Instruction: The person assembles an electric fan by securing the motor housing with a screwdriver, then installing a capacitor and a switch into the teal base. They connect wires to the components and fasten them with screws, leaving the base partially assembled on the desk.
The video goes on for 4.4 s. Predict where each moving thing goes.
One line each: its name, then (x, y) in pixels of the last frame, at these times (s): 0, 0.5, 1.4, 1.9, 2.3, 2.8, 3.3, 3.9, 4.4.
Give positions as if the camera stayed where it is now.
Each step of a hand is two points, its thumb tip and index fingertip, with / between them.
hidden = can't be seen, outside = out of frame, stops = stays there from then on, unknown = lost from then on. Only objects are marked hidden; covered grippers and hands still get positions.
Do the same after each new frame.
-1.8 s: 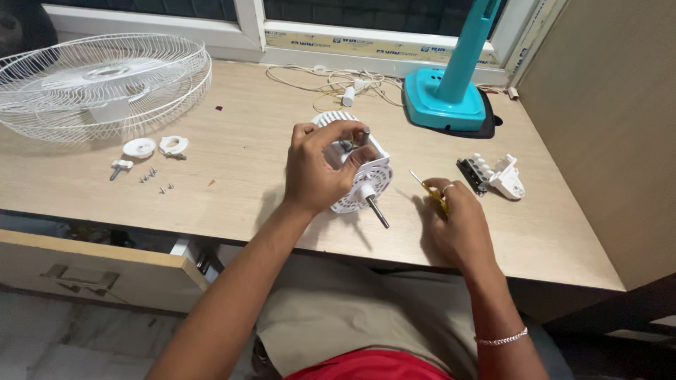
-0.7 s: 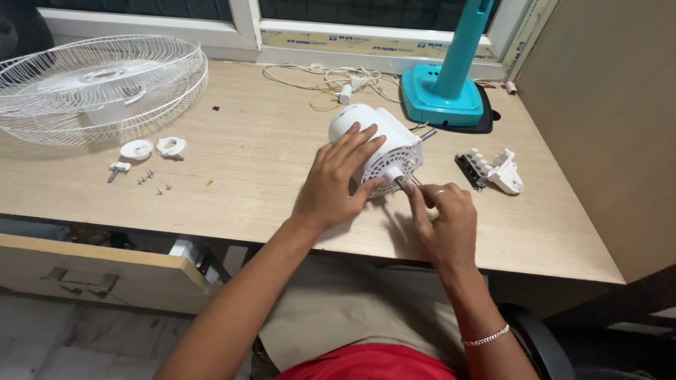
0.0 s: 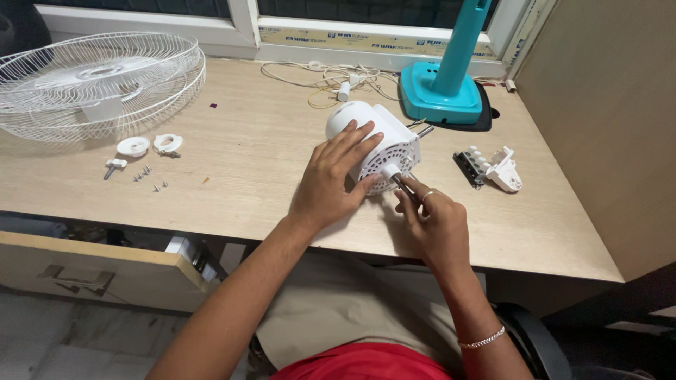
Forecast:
white fan motor housing: (375, 145) (374, 145) (374, 145) (390, 141) (397, 142) (387, 142) (383, 144) (362, 150) (364, 144)
yellow screwdriver: (415, 182) (417, 183) (434, 201) (435, 198) (439, 193) (442, 196) stops
left hand: (380, 179)/(381, 135) (382, 182)/(382, 135) (372, 170)/(377, 133) (356, 151)/(340, 132) (380, 193)/(371, 138) (370, 185)/(376, 136) (377, 197)/(360, 128) (356, 162)/(324, 109) (375, 194)/(320, 115)
right hand: (398, 196)/(402, 175) (405, 186)/(402, 203) (421, 196)/(413, 183) (425, 197)/(424, 173) (431, 199)/(449, 158) (415, 157)/(426, 140) (413, 134)/(420, 129) (394, 97)/(405, 94) (381, 170)/(428, 125)

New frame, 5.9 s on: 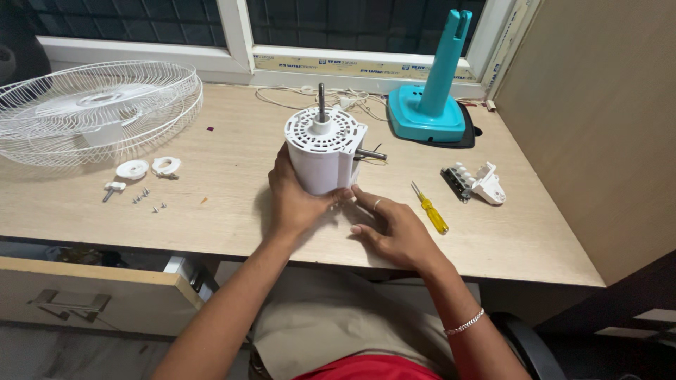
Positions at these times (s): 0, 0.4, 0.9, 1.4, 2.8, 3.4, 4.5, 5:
white fan motor housing: (323, 151) (326, 150) (327, 151) (326, 152) (442, 117) (504, 123) (513, 113) (511, 115)
teal fan base: (430, 102) (430, 102) (430, 102) (430, 102) (430, 102) (430, 102) (430, 102) (454, 85)
left hand: (356, 195)/(297, 140) (356, 195)/(299, 139) (359, 199)/(302, 136) (360, 198)/(290, 134) (437, 152)/(413, 115) (470, 144)/(463, 122) (399, 98)/(397, 109) (381, 91)/(396, 99)
right hand: (352, 230)/(354, 187) (350, 232)/(356, 186) (349, 232)/(355, 188) (349, 231)/(354, 194) (451, 140)/(472, 104) (509, 143)/(531, 123) (543, 118)/(569, 116) (445, 148)/(448, 127)

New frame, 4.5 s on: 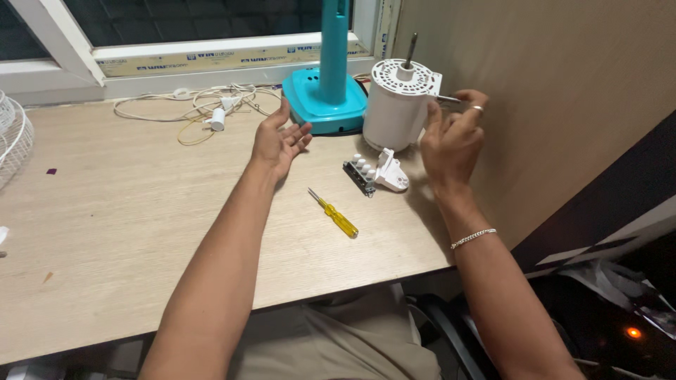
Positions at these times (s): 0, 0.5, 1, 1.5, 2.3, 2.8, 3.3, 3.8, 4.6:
teal fan base: (328, 91) (323, 85) (327, 78) (314, 86) (243, 104) (225, 114) (249, 100) (253, 108) (281, 124)
black base cover plate: (328, 152) (328, 152) (302, 115) (293, 119) (221, 177) (166, 185) (50, 158) (30, 167) (14, 191)
left hand: (284, 100)/(292, 110) (261, 96)/(285, 100) (291, 101)/(299, 100) (309, 151)/(309, 144) (237, 189)/(229, 185) (170, 159)/(176, 159) outside outside/(9, 188) (90, 177)/(72, 183)
right hand: (433, 103)/(455, 97) (344, 150)/(342, 127) (318, 145)/(318, 109) (319, 151)/(302, 114) (287, 116)/(251, 102) (322, 106)/(281, 73) (336, 97)/(326, 58) (337, 102)/(323, 65) (358, 114)/(334, 70)

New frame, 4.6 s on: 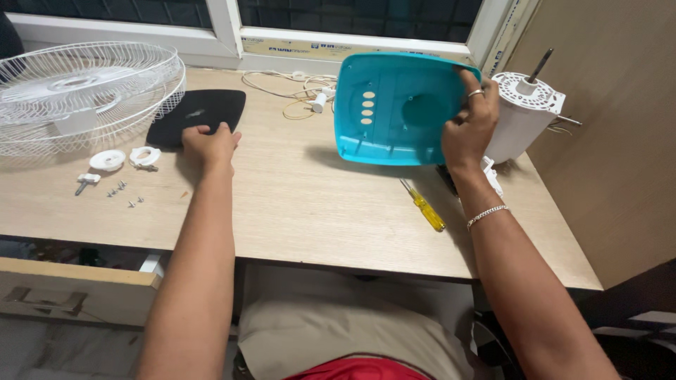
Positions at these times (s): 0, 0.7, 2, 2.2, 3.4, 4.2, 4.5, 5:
teal fan base: (401, 109) (392, 115) (380, 105) (385, 105) (385, 103) (382, 94) (392, 92) (390, 88)
black base cover plate: (199, 117) (225, 118) stops
white cylindrical capacitor: (319, 102) (311, 111) (347, 111) (361, 124) (404, 112) (438, 116) (424, 131) (402, 149)
white power cord: (290, 85) (290, 85) (293, 92) (299, 95) (315, 103) (330, 82) (319, 108) (302, 94)
left hand: (222, 126)/(208, 128) (316, 121)/(315, 101) (348, 117)/(346, 100) (359, 130)/(359, 114) (323, 127)/(318, 116) (339, 113)/(331, 105) (347, 149)/(333, 107) (332, 118)/(324, 89)
right hand: (469, 115)/(459, 69) (438, 115)/(448, 81) (406, 107)/(409, 92) (375, 130)/(390, 81) (395, 113)/(399, 98) (419, 96)/(426, 110) (417, 106)/(418, 132) (389, 127)/(397, 149)

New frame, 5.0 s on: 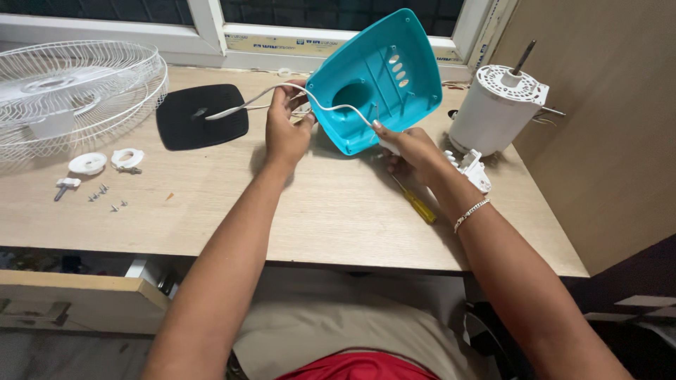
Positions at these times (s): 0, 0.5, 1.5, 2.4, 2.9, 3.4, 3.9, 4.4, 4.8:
teal fan base: (374, 82) (371, 82) (379, 107) stops
white cylindrical capacitor: (389, 145) (384, 148) (401, 118) (393, 127) (354, 161) (353, 155) (399, 125) stops
white power cord: (283, 90) (282, 104) (280, 103) (296, 95) (295, 90) (299, 85) (296, 101) stops
left hand: (316, 114)/(306, 84) (331, 131)/(298, 73) (314, 105)/(314, 99) (320, 117)/(320, 112) (279, 84)/(308, 100) (273, 89)/(300, 94) (308, 101)/(303, 112) (302, 103)/(299, 106) (301, 105)/(296, 107)
right hand: (374, 123)/(383, 144) (367, 132)/(374, 150) (386, 114)/(394, 103) (367, 122)/(378, 123) (331, 171)/(325, 109) (326, 163)/(320, 117) (372, 127)/(372, 108) (374, 127)/(373, 119) (374, 123)/(374, 118)

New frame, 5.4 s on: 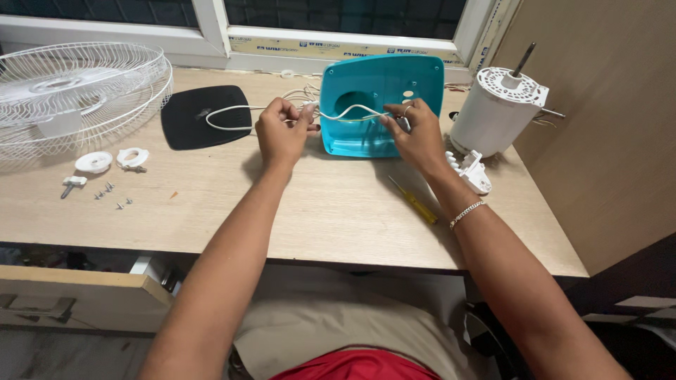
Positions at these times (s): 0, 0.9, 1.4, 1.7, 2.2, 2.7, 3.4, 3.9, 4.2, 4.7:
white cylindrical capacitor: (402, 123) (404, 122) (403, 118) (403, 111) (398, 107) (398, 107) (400, 105) (405, 104) (403, 105) (395, 105)
white power cord: (301, 107) (282, 111) stops
left hand: (310, 106)/(299, 117) (355, 142)/(365, 130) (358, 150)/(361, 132) (362, 149)/(363, 136) (369, 133)/(366, 118) (369, 113)/(374, 106) (383, 162)/(368, 145) (360, 164)/(367, 155) (349, 118)/(353, 119) (357, 128)/(358, 117)
right hand: (381, 118)/(382, 107) (383, 117)/(394, 108) (389, 130)/(405, 90) (387, 118)/(410, 86) (390, 117)/(394, 99) (391, 119)/(394, 99) (392, 116)/(399, 98) (395, 105)/(403, 96) (392, 106)/(401, 95) (388, 111)/(395, 95)

